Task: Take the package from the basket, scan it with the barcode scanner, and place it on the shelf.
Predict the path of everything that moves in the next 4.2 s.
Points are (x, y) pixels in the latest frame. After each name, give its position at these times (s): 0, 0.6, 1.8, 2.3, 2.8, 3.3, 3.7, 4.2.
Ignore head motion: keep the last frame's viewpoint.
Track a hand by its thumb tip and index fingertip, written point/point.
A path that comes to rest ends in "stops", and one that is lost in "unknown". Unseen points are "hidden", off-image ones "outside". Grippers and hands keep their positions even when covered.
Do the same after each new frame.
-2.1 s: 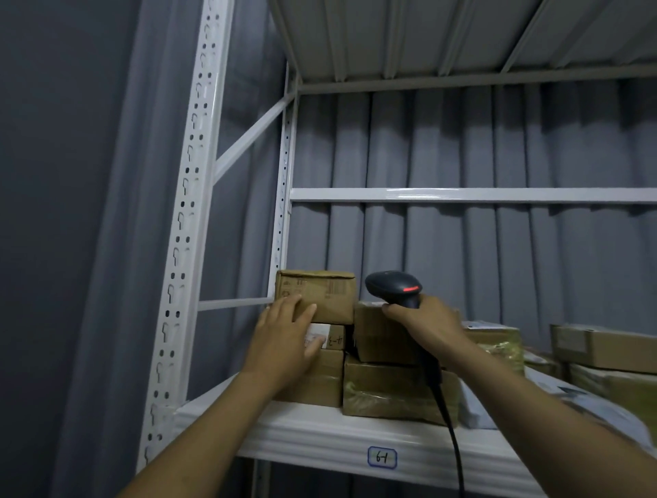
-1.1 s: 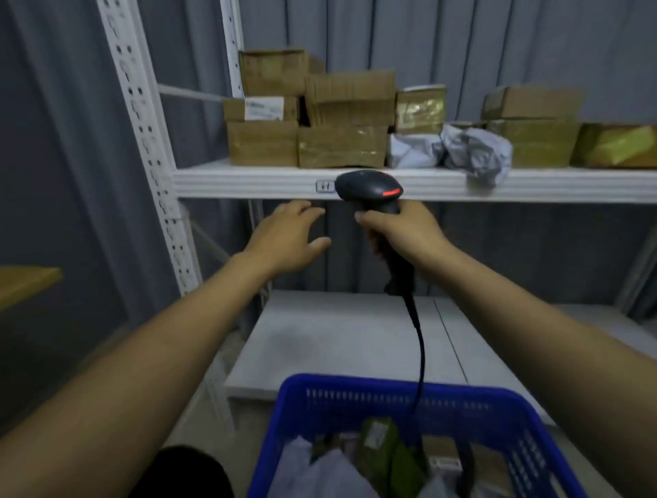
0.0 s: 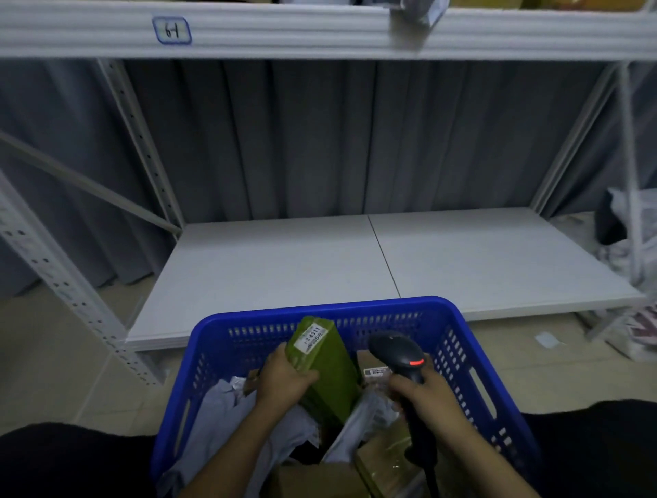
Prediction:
black barcode scanner: (404, 368) (453, 383) (419, 387) (410, 395) (421, 340) (391, 193) outside outside
green wrapped box: (324, 368) (346, 377) (280, 332) (282, 331) (307, 318) (233, 195) outside outside
left hand: (321, 374)/(297, 351) (299, 404)/(279, 330) (264, 360)/(223, 311) (266, 363)/(228, 311) (266, 329)/(227, 296) (165, 181)/(102, 115) outside outside
right hand: (383, 380)/(389, 380) (439, 367)/(425, 374) (399, 398)/(400, 409) (391, 411)/(397, 421) (396, 352)/(398, 349) (344, 201)/(352, 192) outside outside

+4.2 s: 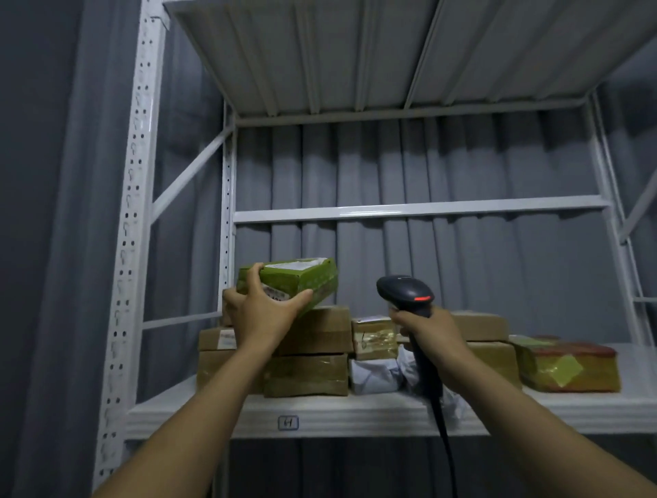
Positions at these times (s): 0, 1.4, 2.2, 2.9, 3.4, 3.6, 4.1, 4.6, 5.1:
black barcode scanner: (413, 307) (398, 335) outside outside outside outside outside outside outside
green wrapped box: (291, 282) (305, 293) stops
left hand: (310, 290)/(263, 263) (336, 371)/(315, 334) outside outside outside outside outside outside outside
right hand: (387, 313)/(394, 316) (379, 341)/(385, 344) outside outside outside outside outside outside outside

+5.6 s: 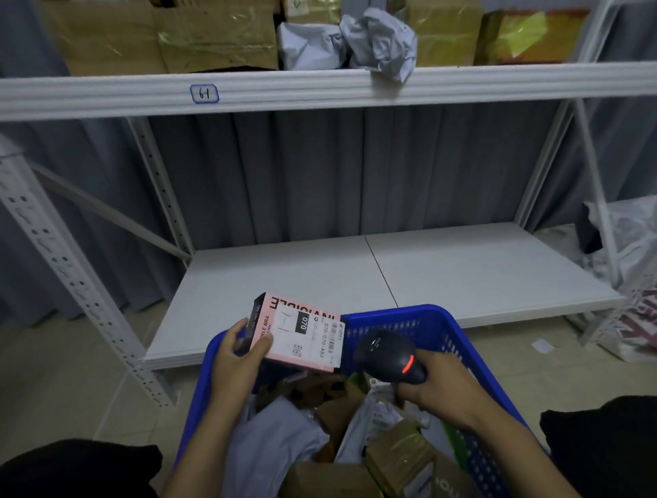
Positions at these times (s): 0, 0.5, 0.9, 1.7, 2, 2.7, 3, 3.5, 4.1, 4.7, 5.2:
black barcode scanner: (396, 363) (440, 234) (507, 38) outside outside (482, 17) (491, 12) (458, 220) (432, 362) (430, 350) (418, 341)
pink and black box: (296, 333) (346, 221) (376, 54) outside outside outside outside outside stops
small white mailer bag: (368, 425) (368, 425) (368, 425) (368, 425) (368, 425) (368, 425) (368, 425) (368, 425) (380, 415) (357, 376) (348, 354)
left hand: (268, 339)/(248, 317) (320, 217)/(283, 176) (366, 71)/outside outside outside (379, 15)/outside outside (397, 194)/(387, 169) (385, 411)/(371, 394) (344, 361)/(339, 361) (357, 369)/(339, 347)
right hand: (398, 387)/(402, 382) (408, 246)/(414, 240) (463, 52)/(469, 44) outside (488, 10)/(489, 17) (459, 28)/(463, 40) (468, 26)/(471, 30) (436, 233)/(443, 236) (424, 379)/(426, 362) (417, 360)/(419, 362) (402, 349)/(397, 350)

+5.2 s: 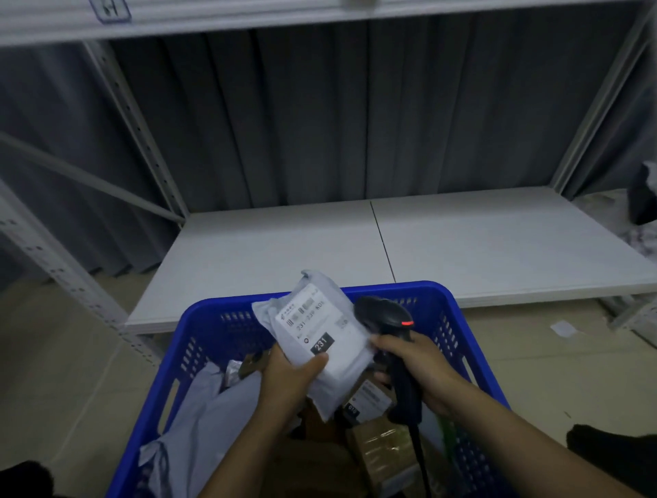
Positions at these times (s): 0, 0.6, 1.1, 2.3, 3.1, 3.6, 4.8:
black barcode scanner: (393, 333) (371, 343) (381, 328) outside outside (449, 315) (411, 356)
small white mailer bag: (316, 339) (283, 348) (295, 336) outside outside stops
small yellow-taped cardboard box: (386, 453) (386, 453) (386, 453) (386, 453) (386, 453) (386, 453) (292, 345)
left hand: (323, 358)/(305, 332) (284, 367)/(262, 354) (288, 341)/(273, 324) outside outside (369, 308)/(367, 276) (263, 351)/(247, 324)
right hand: (371, 341)/(369, 340) (359, 360)/(365, 368) (363, 344)/(365, 348) outside outside (426, 338)/(441, 340) (407, 380)/(415, 378)

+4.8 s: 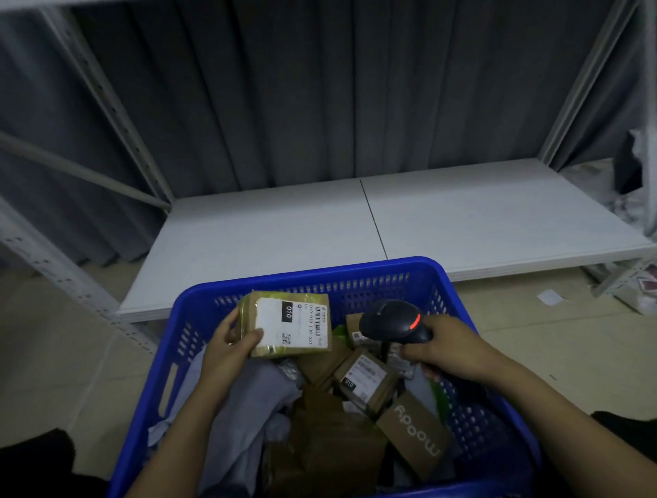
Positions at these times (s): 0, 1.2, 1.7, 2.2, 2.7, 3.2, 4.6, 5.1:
black barcode scanner: (403, 328) (408, 297) (533, 26) outside outside outside (360, 351) (355, 345)
small yellow-taped cardboard box: (286, 323) (312, 283) (318, 49) hidden outside outside hidden hidden
large gray mailer bag: (246, 416) hidden hidden hidden hidden hidden (246, 414) (262, 399)
left hand: (258, 331)/(241, 306) (265, 276)/(256, 254) (296, 82)/(258, 25) unknown
right hand: (400, 350)/(408, 348) (399, 327)/(399, 313) (463, 49)/(475, 22) outside outside outside (351, 377)/(362, 375) (342, 368)/(344, 361)

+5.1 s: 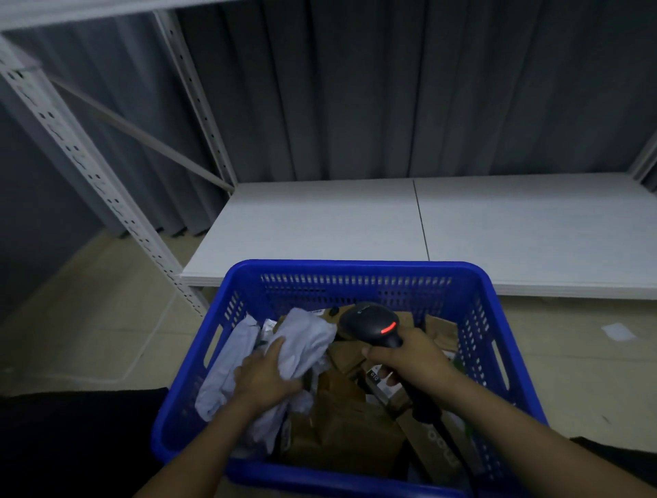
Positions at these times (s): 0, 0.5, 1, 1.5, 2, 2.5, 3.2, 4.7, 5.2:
black barcode scanner: (380, 333) (383, 330) (376, 333) (360, 353) (372, 330) (537, 149) hidden (518, 121) (374, 335)
large gray mailer bag: (288, 365) (332, 369) (278, 347) (247, 337) (272, 311) (399, 140) outside outside hidden
left hand: (308, 380)/(283, 335) (305, 340)/(317, 331) (269, 346)/(263, 336) (238, 346)/(237, 335) (256, 310)/(255, 300) (369, 93)/(363, 83) outside (394, 106)/(393, 56) (309, 374)/(309, 352)
right hand: (365, 351)/(368, 346) (361, 341)/(358, 339) (355, 348)/(364, 356) (349, 376)/(359, 381) (355, 354)/(356, 350) (482, 170)/(447, 169) unknown

